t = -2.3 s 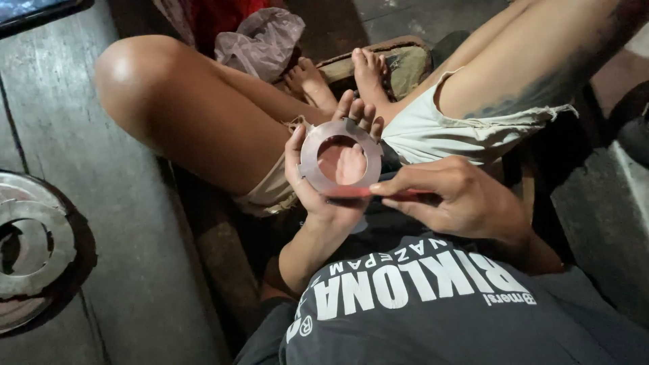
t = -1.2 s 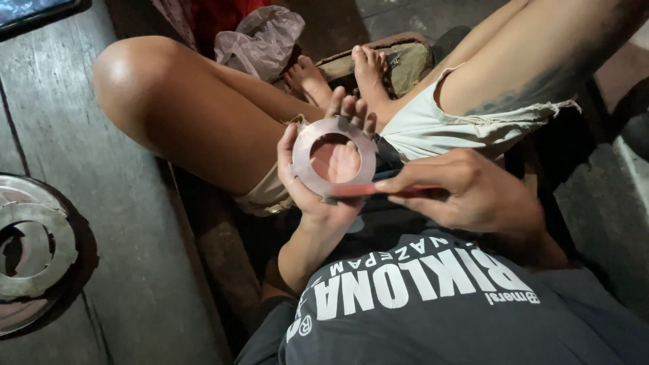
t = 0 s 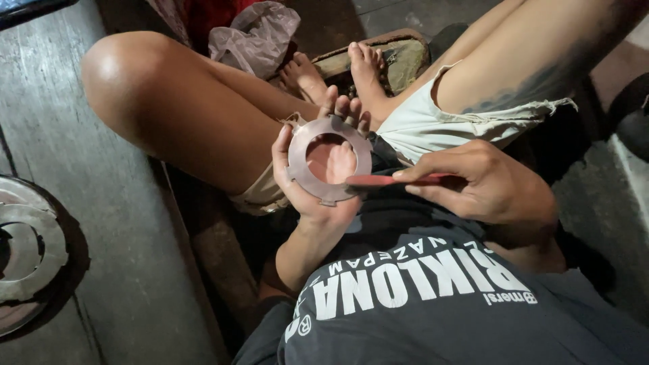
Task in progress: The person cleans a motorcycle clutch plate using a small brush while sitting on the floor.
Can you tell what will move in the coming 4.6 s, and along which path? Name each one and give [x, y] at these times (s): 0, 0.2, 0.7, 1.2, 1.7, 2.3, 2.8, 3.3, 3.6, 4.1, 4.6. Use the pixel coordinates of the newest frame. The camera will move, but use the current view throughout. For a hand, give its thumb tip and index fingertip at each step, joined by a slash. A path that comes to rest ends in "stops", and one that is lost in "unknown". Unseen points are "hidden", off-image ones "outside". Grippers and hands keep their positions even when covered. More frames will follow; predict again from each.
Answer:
small red brush: [404, 179] [380, 184] [394, 185] [378, 186] [412, 156] [414, 153] [407, 173] [410, 164] [409, 169] [411, 162] [408, 163]
left hand: [285, 126]/[334, 91] [303, 123]/[352, 95] [284, 125]/[334, 88] [290, 125]/[340, 92] [279, 128]/[325, 94] [275, 130]/[318, 91] stops
right hand: [420, 195]/[403, 184] [395, 203]/[383, 191] [415, 203]/[395, 189] [397, 205]/[376, 190] [423, 172]/[408, 160] [428, 169]/[415, 156] [422, 191]/[408, 181] [423, 184]/[406, 170] [421, 188]/[406, 179] [422, 179]/[407, 167] [422, 180]/[408, 168]

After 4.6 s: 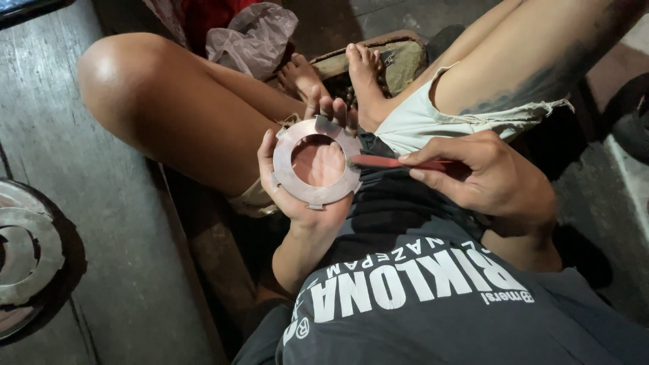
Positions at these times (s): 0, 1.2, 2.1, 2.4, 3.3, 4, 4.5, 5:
small red brush: [406, 163] [411, 163] [405, 183] [411, 172] [406, 153] [405, 157] stops
left hand: [271, 133]/[317, 92] [284, 128]/[334, 93] [283, 124]/[332, 91] [284, 126]/[331, 90] [280, 128]/[326, 91] stops
right hand: [421, 180]/[406, 168] [421, 179]/[410, 165] [424, 204]/[406, 189] [425, 191]/[408, 181] [416, 170]/[410, 158] [413, 174]/[400, 159] stops

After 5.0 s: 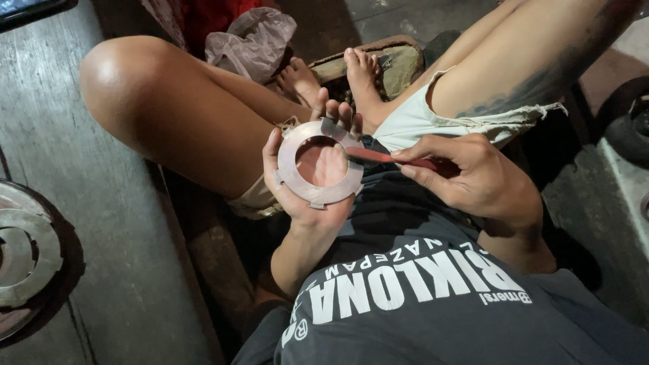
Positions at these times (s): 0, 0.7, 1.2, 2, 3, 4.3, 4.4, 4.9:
small red brush: [400, 159] [399, 164] [404, 160] [408, 160] [404, 182] [410, 151] [405, 178] [416, 170]
right hand: [409, 176]/[397, 163] [410, 180]/[397, 167] [415, 179]/[404, 161] [417, 179]/[408, 161] [422, 200]/[406, 187] [423, 169]/[408, 153] [419, 196]/[404, 181] [423, 189]/[411, 178]

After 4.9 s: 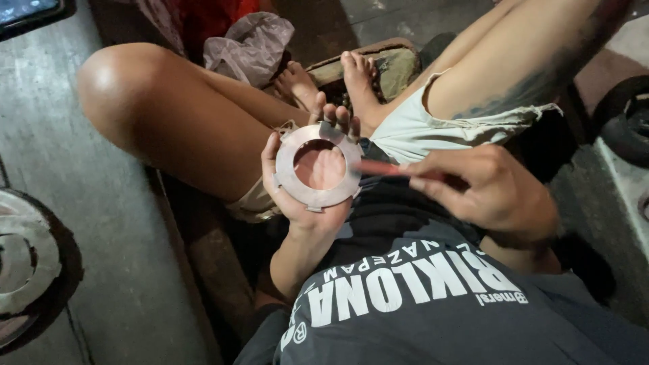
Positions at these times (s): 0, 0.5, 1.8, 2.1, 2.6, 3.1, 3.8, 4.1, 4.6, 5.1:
silver tabbed clutch plate ring: [318, 165] [325, 165] [322, 168] [322, 167] [322, 167] [328, 166] [330, 169] [341, 170] [347, 172] [348, 172]
small red brush: [412, 171] [415, 166] [410, 158] [410, 175] [398, 190] [370, 193] [386, 165] [372, 188] [375, 199] [378, 189]
left hand: [275, 133]/[321, 97] [281, 133]/[329, 98] [280, 134]/[326, 98] [281, 136]/[326, 99] [279, 136]/[325, 99] [286, 133]/[335, 100] [286, 135]/[338, 98] [303, 128]/[358, 100] [310, 130]/[368, 102] [310, 131]/[368, 104]
right hand: [420, 190]/[407, 179] [428, 181]/[414, 169] [422, 178]/[409, 160] [419, 194]/[408, 187] [414, 208]/[397, 194] [388, 213]/[368, 196] [396, 185]/[389, 171] [390, 205]/[374, 188] [398, 217]/[379, 202] [396, 206]/[381, 191]

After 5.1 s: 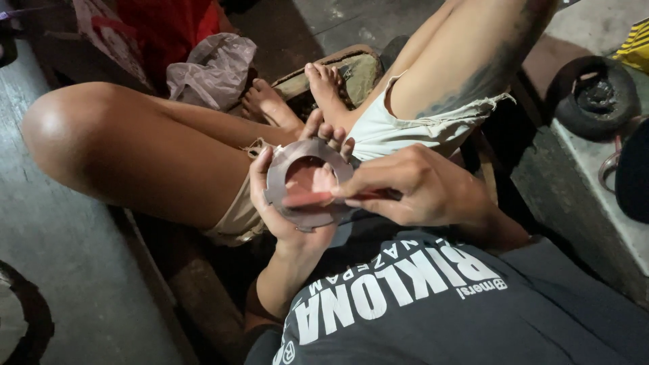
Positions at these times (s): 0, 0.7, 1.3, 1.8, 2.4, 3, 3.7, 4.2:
silver tabbed clutch plate ring: [310, 182] [306, 181] [297, 180] [292, 180] [301, 181] [295, 181] [295, 180] [288, 181]
small red brush: [342, 196] [352, 199] [354, 199] [351, 203] [346, 204] [352, 197] [344, 198] [355, 196]
left hand: [266, 147]/[321, 114] [263, 147]/[313, 115] [251, 154]/[297, 113] [246, 153]/[289, 111] [257, 150]/[300, 115] [249, 154]/[292, 114] [248, 154]/[291, 112] [239, 159]/[278, 114]
right hand: [362, 210]/[344, 198] [375, 217]/[349, 200] [377, 215]/[354, 202] [373, 219]/[349, 206] [367, 220]/[345, 208] [371, 213]/[349, 201] [364, 213]/[343, 202] [372, 209]/[355, 198]

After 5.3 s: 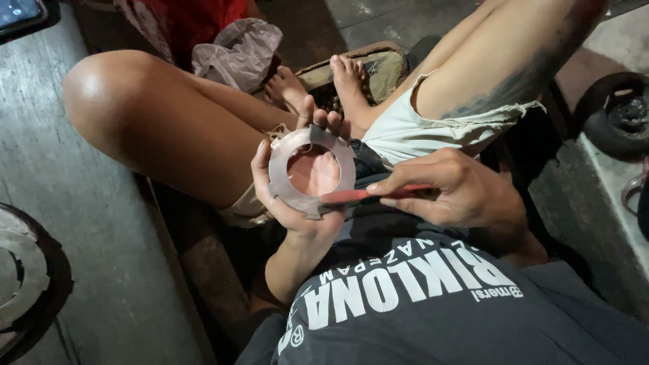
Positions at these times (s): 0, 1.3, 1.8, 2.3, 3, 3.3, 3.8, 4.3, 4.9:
left hand: [263, 144]/[309, 102] [269, 143]/[314, 103] [270, 138]/[316, 100] [279, 137]/[328, 102] [272, 144]/[315, 104] [271, 143]/[316, 100] [265, 146]/[312, 103] [269, 142]/[312, 103] [273, 142]/[315, 99]

